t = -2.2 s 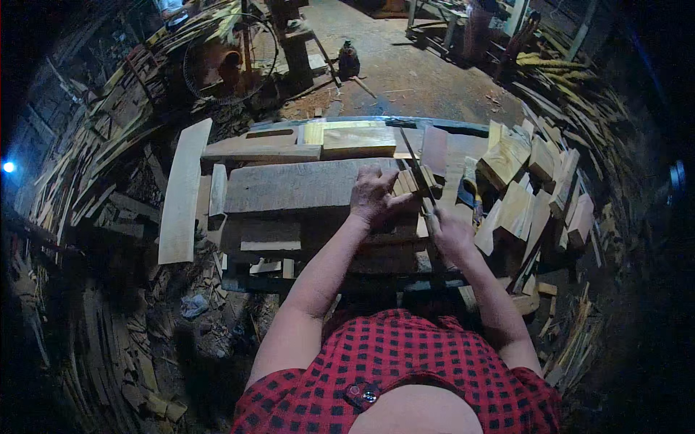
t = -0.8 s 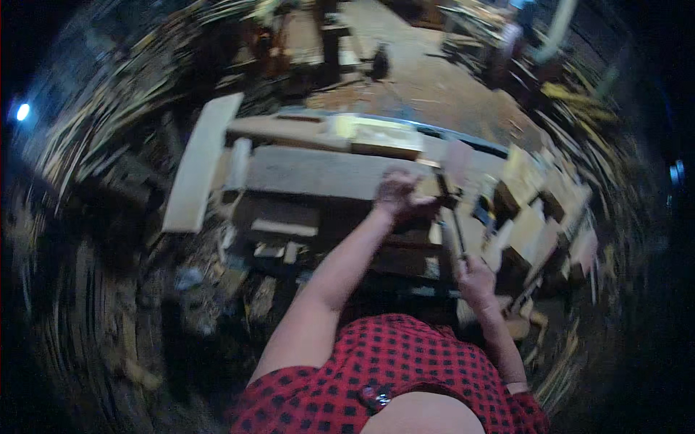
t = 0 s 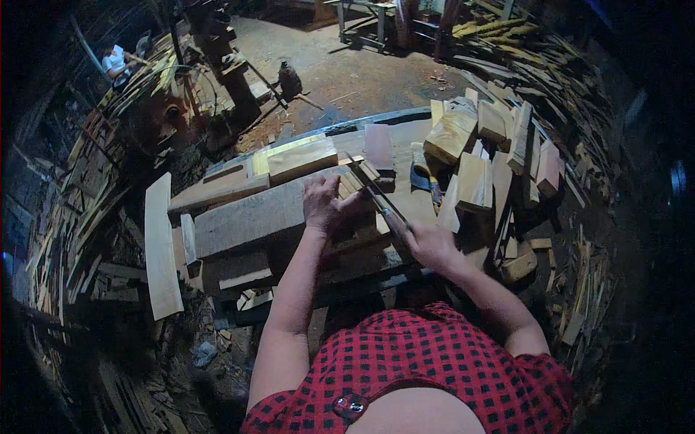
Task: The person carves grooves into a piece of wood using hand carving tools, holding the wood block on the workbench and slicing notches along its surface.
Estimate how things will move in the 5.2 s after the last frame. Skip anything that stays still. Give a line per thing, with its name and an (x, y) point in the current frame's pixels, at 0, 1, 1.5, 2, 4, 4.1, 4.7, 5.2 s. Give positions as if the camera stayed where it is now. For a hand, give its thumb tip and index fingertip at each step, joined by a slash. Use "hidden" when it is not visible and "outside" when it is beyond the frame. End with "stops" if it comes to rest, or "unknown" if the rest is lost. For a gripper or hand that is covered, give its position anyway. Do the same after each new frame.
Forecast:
long-bladed carving knife with wooden handle: (386, 201) (376, 175) (403, 206) (405, 212) (364, 161) stops
right hand: (407, 232)/(410, 231) (396, 203)/(400, 204) (423, 241)/(424, 235) (422, 243)/(424, 238) (386, 193)/(388, 194) (383, 189)/(384, 189) stops

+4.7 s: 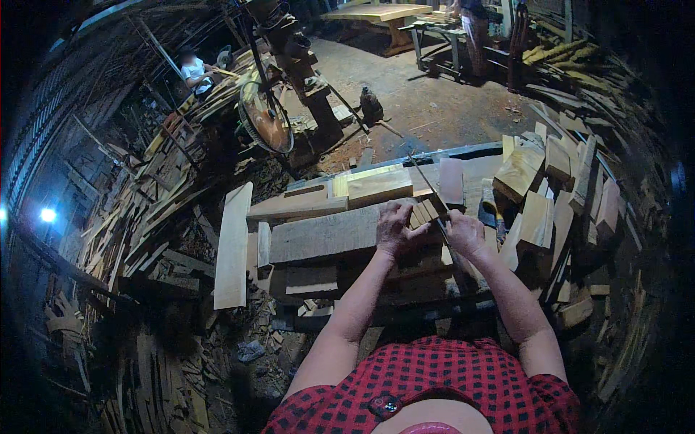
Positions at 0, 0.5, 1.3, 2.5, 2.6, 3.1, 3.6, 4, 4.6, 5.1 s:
long-bladed carving knife with wooden handle: (433, 193) (436, 193) (435, 193) (435, 193) (437, 194) (459, 244) (435, 188) (469, 245) (461, 241) (439, 209)
right hand: (449, 221)/(452, 219) (449, 221)/(452, 219) (448, 223)/(450, 218) (449, 224)/(452, 219) (452, 228)/(455, 224) (474, 277)/(477, 273) (448, 217)/(452, 215) (482, 280)/(484, 277) (473, 274)/(476, 271) (454, 237)/(456, 235)

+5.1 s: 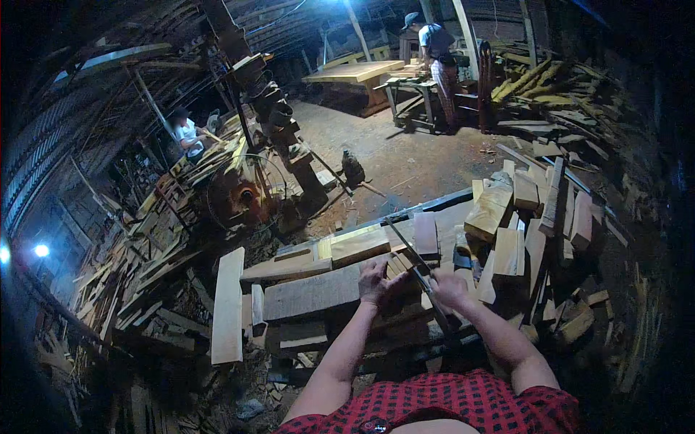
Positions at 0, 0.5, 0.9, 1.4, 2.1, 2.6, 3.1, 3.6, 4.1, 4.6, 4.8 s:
long-bladed carving knife with wooden handle: (416, 258) (476, 284) (466, 263) (442, 244) (412, 257) (410, 259) (435, 291) (421, 272) (406, 249) (433, 290) (407, 252)
right hand: (432, 281)/(435, 279) (486, 322)/(487, 320) (471, 299)/(472, 302) (457, 283)/(456, 284) (430, 279)/(434, 279) (426, 284)/(430, 284) (453, 318)/(456, 315) (438, 301)/(442, 296) (423, 274)/(429, 274) (452, 319)/(458, 314) (422, 276)/(427, 276)

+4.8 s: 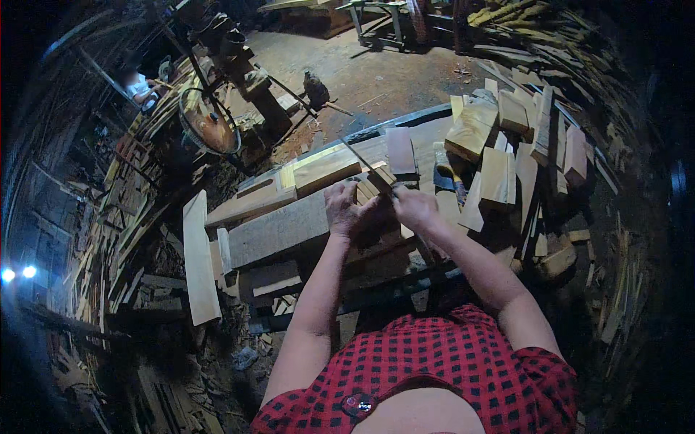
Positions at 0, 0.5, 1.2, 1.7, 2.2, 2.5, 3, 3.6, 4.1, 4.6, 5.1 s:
long-bladed carving knife with wooden handle: (377, 175) (409, 213) (404, 207) (415, 221) (435, 188) (441, 197) (441, 197) (441, 197) (429, 188) (433, 189) (388, 185)
right hand: (396, 202)/(402, 201) (429, 242)/(433, 239) (425, 237)/(429, 233) (435, 254)/(440, 249) (435, 209)/(443, 202) (443, 221)/(449, 221) outside (440, 215)/(441, 210) (431, 220)/(435, 216) (434, 212)/(441, 203) (413, 216)/(417, 205)

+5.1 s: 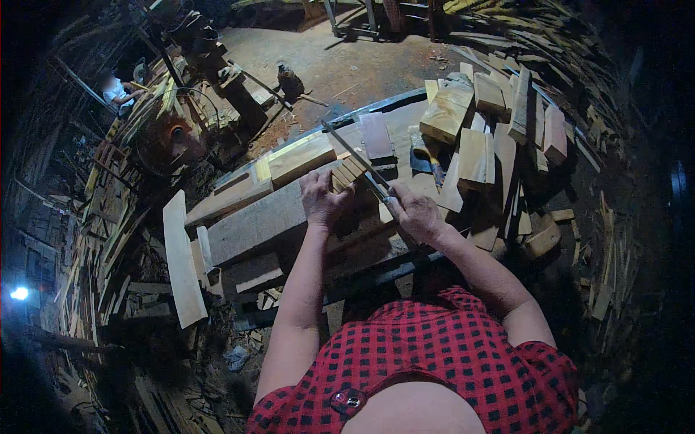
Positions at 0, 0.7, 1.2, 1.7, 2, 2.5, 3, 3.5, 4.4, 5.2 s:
long-bladed carving knife with wooden handle: (364, 166) (379, 190) (353, 158) (363, 167) (371, 180) (351, 153) (357, 164) (379, 192) (352, 156) (358, 166)
right hand: (393, 199)/(396, 188) (408, 221)/(413, 216) (381, 187)/(381, 184) (391, 197)/(391, 194) (401, 214)/(403, 208) (378, 185)/(379, 183) (387, 193)/(390, 190) (412, 224)/(415, 220) (377, 184)/(380, 183) (389, 195)/(389, 192)

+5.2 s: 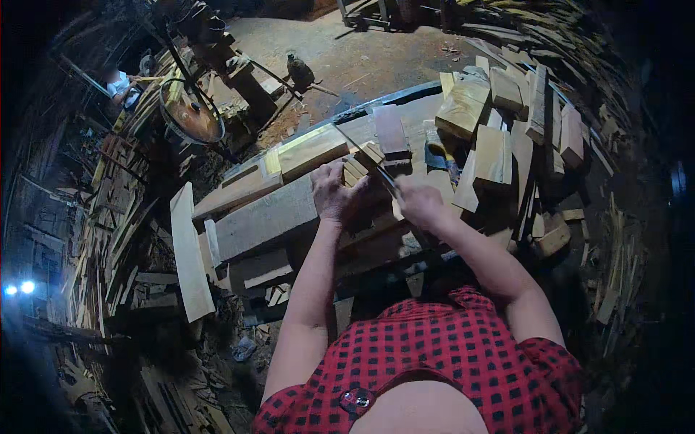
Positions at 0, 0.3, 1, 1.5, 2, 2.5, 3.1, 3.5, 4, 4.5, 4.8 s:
long-bladed carving knife with wooden handle: (374, 164) (423, 192) (375, 170) (368, 164) (397, 198) (396, 195) (389, 185) (364, 162) (395, 192) (401, 202) (403, 188)
right hand: (403, 192)/(402, 188) (448, 237)/(451, 233) (400, 204)/(404, 199) (396, 197)/(398, 194) (424, 229)/(427, 223) (423, 229)/(424, 223) (414, 219)/(416, 214) (395, 194)/(396, 191) (421, 222)/(424, 218) (428, 234)/(430, 228) (432, 230)/(435, 225)

